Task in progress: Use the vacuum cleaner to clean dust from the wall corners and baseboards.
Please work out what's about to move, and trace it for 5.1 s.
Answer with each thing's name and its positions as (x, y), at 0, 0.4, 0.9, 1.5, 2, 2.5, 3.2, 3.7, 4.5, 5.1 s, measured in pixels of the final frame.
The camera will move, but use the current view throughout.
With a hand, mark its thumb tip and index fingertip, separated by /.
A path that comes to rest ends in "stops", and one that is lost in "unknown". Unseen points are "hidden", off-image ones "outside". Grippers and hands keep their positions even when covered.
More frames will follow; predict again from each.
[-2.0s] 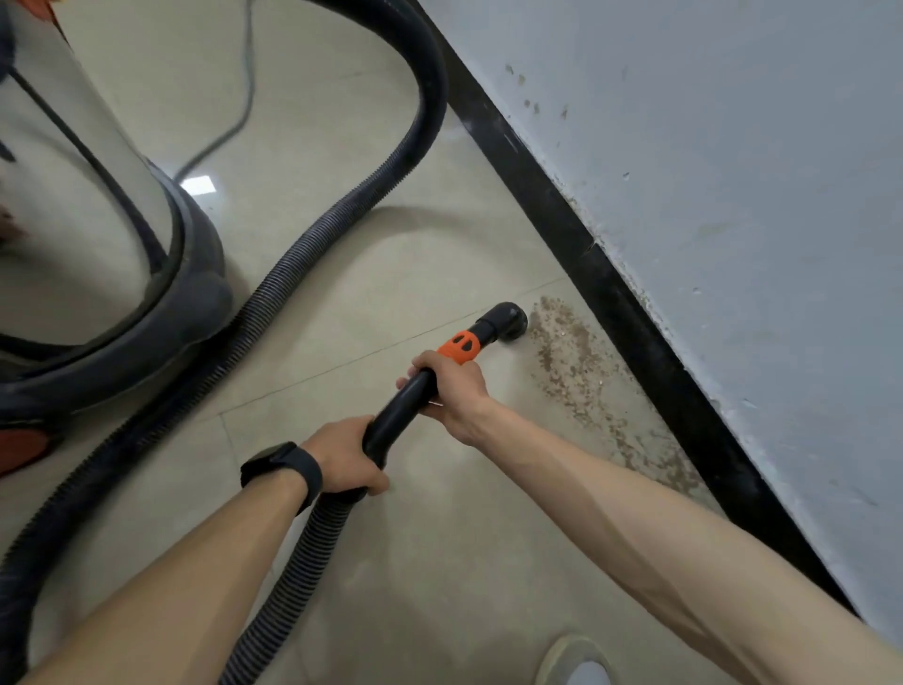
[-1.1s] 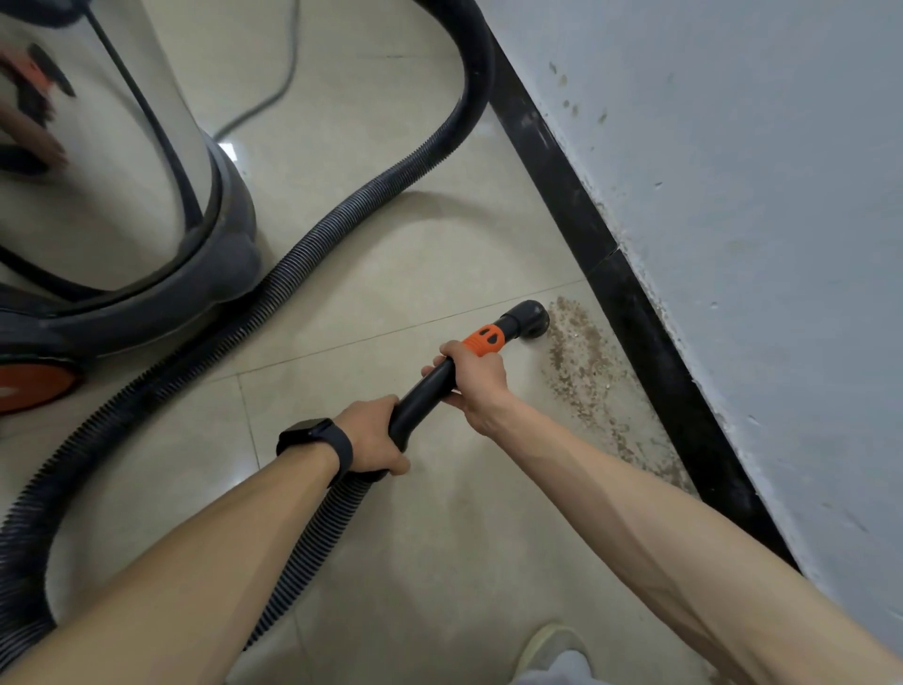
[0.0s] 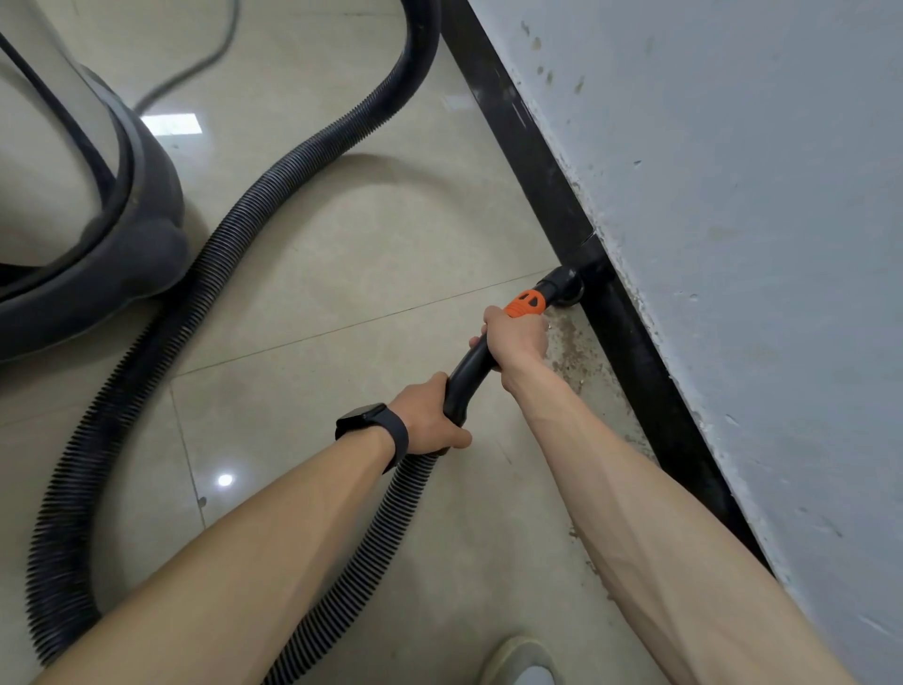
black vacuum hose wand with orange collar: (504, 328) (496, 318) (458, 404) (520, 406) (552, 390) (485, 404) (424, 464) (495, 426) (525, 369) (504, 375)
left hand: (465, 437)/(450, 405) (441, 419)/(429, 384) (390, 545)/(380, 492) (450, 508)/(451, 469) (485, 479)/(487, 444) (407, 506)/(410, 466) (312, 569)/(322, 528) (409, 510)/(419, 465) (485, 478)/(475, 450) (432, 472)/(431, 439)
right hand: (492, 319)/(513, 320) (474, 309)/(482, 307) (430, 394)/(441, 394) (497, 380)/(512, 387) (532, 370)/(541, 371) (460, 377)/(472, 384) (406, 432)/(412, 446) (484, 388)/(491, 404) (522, 344)/(544, 357) (491, 350)/(504, 359)

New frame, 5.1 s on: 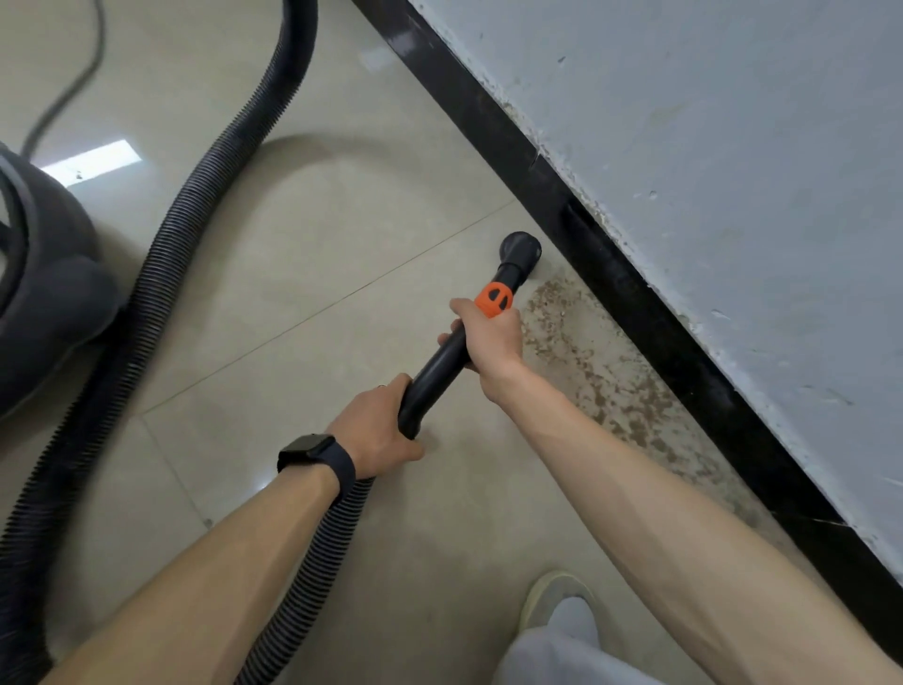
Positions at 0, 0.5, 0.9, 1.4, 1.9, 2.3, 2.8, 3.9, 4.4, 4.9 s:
black vacuum hose wand with orange collar: (473, 328) (400, 419) (387, 487) (436, 512) (436, 462) (415, 442) (470, 427) (536, 362) (420, 424) (438, 486)
left hand: (422, 442)/(413, 410) (326, 543)/(322, 497) (296, 622)/(292, 575) (331, 620)/(343, 567) (364, 559)/(357, 530) (352, 562)/(342, 529) (413, 548)/(403, 524) (495, 457)/(487, 438) (336, 551)/(334, 539) (337, 610)/(334, 581)
right hand: (453, 305)/(472, 312) (397, 370)/(409, 389) (376, 451)/(387, 468) (440, 478)/(442, 491) (442, 420)/(453, 434) (419, 400)/(429, 410) (470, 378)/(472, 389) (505, 338)/(518, 346) (415, 394)/(432, 398) (444, 452)/(456, 459)

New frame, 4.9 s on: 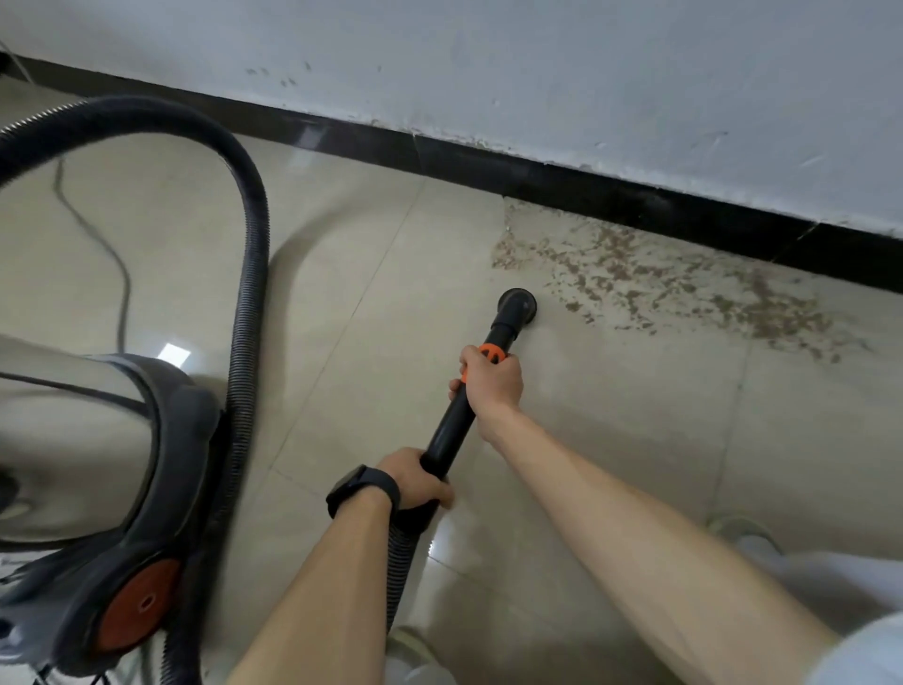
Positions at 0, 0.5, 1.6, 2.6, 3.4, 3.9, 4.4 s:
black vacuum hose wand with orange collar: (474, 386) (472, 354) (499, 298) (472, 314) (484, 316) (491, 284) (474, 268)
left hand: (454, 500)/(444, 487) (464, 455)/(447, 445) (496, 384)/(478, 374) (467, 398)/(452, 391) (483, 401)/(462, 395) (485, 362)/(470, 358) (472, 342)/(455, 336)
right hand: (464, 361)/(478, 363) (455, 332)/(463, 330) (479, 291)/(489, 289) (452, 299)/(470, 297) (465, 307)/(479, 299) (476, 273)/(491, 270) (454, 262)/(466, 257)

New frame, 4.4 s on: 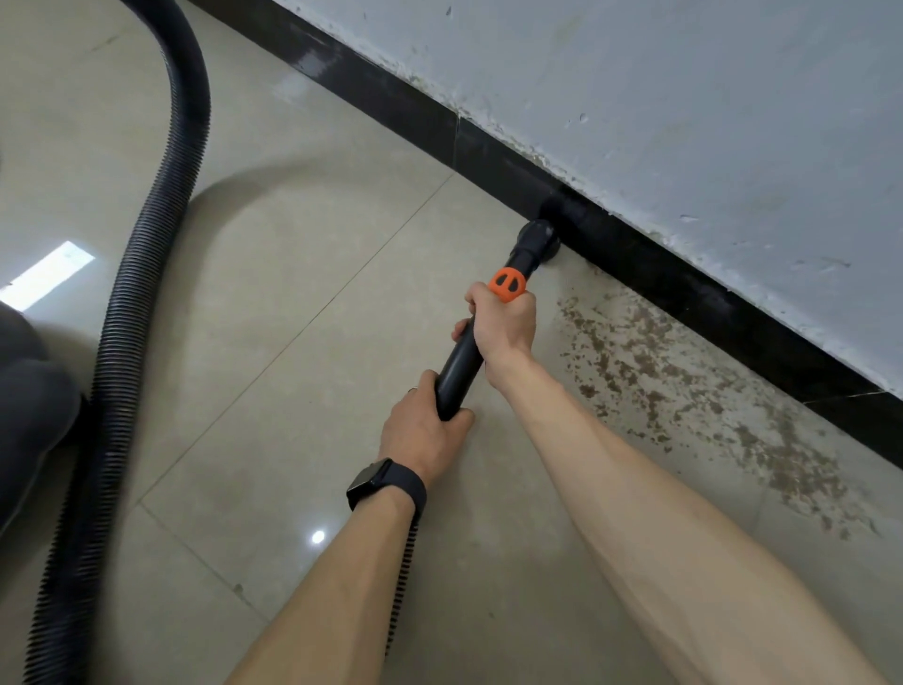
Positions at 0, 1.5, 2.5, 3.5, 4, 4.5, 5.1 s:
black vacuum hose wand with orange collar: (491, 315) (478, 462) (543, 398) (487, 317) (472, 409) (486, 495) (521, 459)
left hand: (463, 408)/(444, 394) (410, 566)/(399, 540) (484, 480)/(468, 452) (443, 424)/(439, 346) (413, 520)/(413, 435) (379, 594)/(403, 513) (412, 541)/(444, 478)
right hand: (468, 298)/(483, 294) (455, 438)/(477, 434) (519, 374)/(534, 378) (464, 298)/(473, 298) (455, 385)/(478, 383) (469, 471)/(495, 466) (500, 430)/(518, 429)

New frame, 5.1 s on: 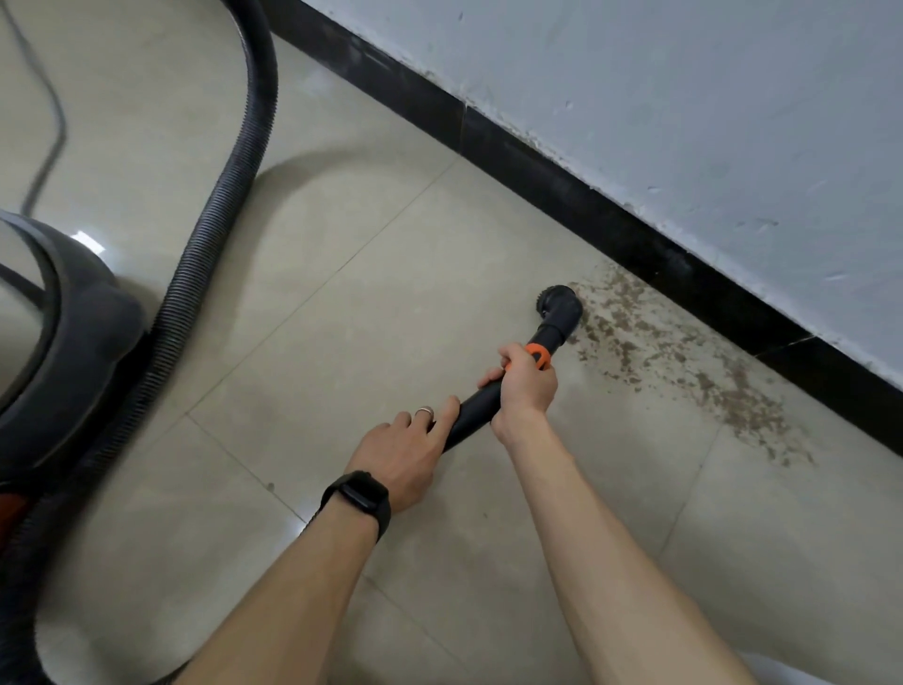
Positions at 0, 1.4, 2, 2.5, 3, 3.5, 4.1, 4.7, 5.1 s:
black vacuum hose wand with orange collar: (514, 379) (559, 317) (504, 299) (521, 288) (548, 307) (569, 320) (455, 365) (494, 423) (518, 407)
left hand: (421, 444)/(449, 391) (476, 371)/(503, 327) (465, 395)/(461, 350) (530, 388)/(506, 358) (553, 415)/(528, 379) (563, 429)/(542, 388) (392, 472)/(395, 428) (406, 503)/(409, 468) (422, 479)/(431, 445)
right hand: (496, 357)/(511, 357) (545, 299)/(560, 302) (498, 274)/(506, 282) (512, 264)/(533, 266) (536, 286)/(558, 289) (560, 300)/(578, 304) (452, 345)/(471, 351) (484, 399)/(494, 402) (501, 386)/(512, 386)

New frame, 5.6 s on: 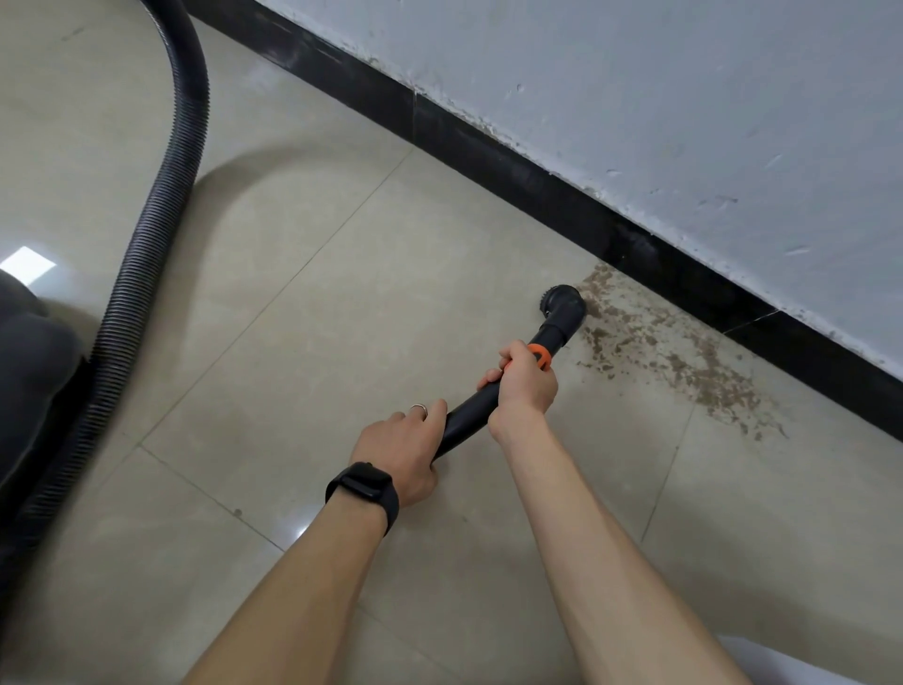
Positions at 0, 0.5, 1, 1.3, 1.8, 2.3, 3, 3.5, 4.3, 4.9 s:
black vacuum hose wand with orange collar: (515, 376) (556, 344) (560, 327) (497, 300) (482, 304) (530, 313) (466, 373) (475, 453) (641, 516) (479, 427)
left hand: (423, 454)/(432, 420) (474, 418)/(481, 384) (480, 398)/(485, 369) (461, 402)/(448, 367) (481, 420)/(471, 395) (521, 428)/(510, 407) (402, 482)/(403, 445) (395, 539)/(395, 512) (544, 549)/(544, 522) (408, 511)/(407, 484)
right hand: (497, 360)/(509, 360) (538, 330)/(551, 331) (543, 312)/(553, 312) (488, 278)/(497, 281) (479, 272)/(504, 279) (522, 288)/(546, 293) (461, 350)/(477, 355) (468, 426)/(484, 431) (633, 485)/(647, 494) (474, 402)/(489, 409)

